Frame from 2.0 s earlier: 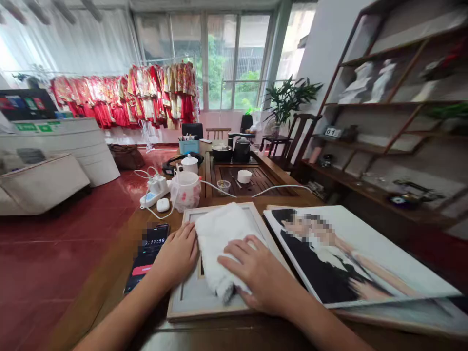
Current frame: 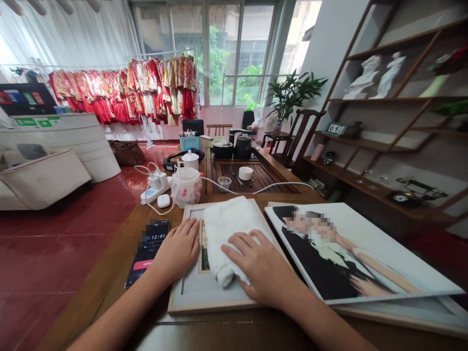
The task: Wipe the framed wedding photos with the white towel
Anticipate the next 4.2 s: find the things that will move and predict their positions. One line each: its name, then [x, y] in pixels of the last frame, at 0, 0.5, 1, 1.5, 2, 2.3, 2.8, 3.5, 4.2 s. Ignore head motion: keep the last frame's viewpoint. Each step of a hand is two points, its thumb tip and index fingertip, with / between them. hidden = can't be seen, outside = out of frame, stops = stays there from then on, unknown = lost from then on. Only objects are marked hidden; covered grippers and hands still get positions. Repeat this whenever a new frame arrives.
right hand: [238, 276]/[223, 253] [238, 274]/[225, 251] [235, 272]/[224, 250] [238, 273]/[224, 252] [239, 273]/[225, 251] [235, 289]/[219, 263] [236, 287]/[219, 260] [237, 287]/[219, 261] [237, 275]/[222, 255]

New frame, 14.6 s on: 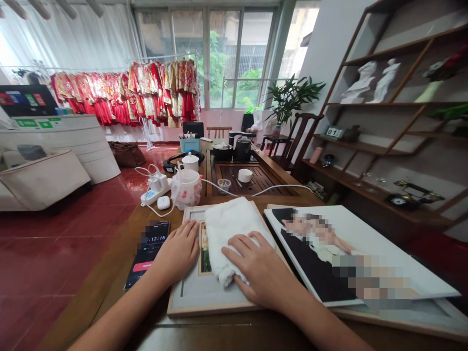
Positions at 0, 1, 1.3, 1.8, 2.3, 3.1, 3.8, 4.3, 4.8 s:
white towel: [233, 238] [231, 240] [225, 245] [225, 244] [225, 244] [230, 240] stops
right hand: [232, 276]/[225, 257] [232, 278]/[224, 257] [232, 289]/[221, 267] [232, 289]/[221, 266] [231, 290]/[221, 267] [232, 279]/[224, 259] [233, 279]/[225, 259] [233, 284]/[224, 260] [233, 278]/[225, 256]

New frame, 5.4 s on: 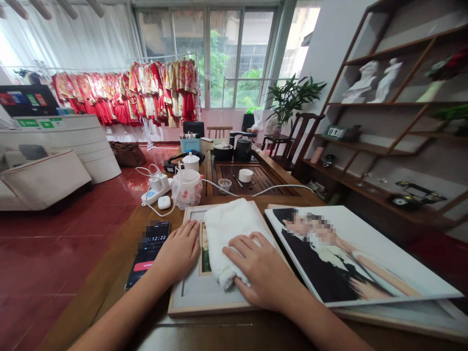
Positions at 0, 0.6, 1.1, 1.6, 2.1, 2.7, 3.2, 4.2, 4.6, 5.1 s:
right hand: [232, 279]/[224, 256] [232, 276]/[225, 255] [231, 282]/[222, 258] [230, 284]/[221, 261] [230, 285]/[220, 262] [231, 277]/[221, 257] [230, 276]/[222, 255] [229, 287]/[218, 264] stops

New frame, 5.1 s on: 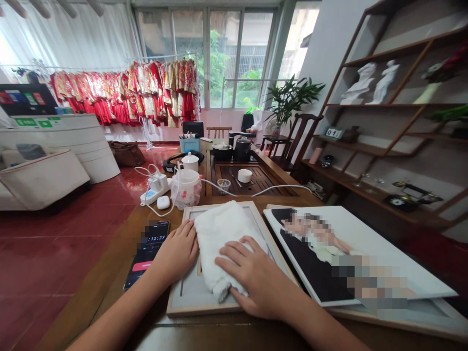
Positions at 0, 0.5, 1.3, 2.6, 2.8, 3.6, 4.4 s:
right hand: [228, 289]/[216, 265] [228, 291]/[217, 266] [233, 275]/[223, 257] [230, 288]/[217, 267] [233, 281]/[224, 263] [234, 289]/[221, 275] [240, 282]/[231, 274]

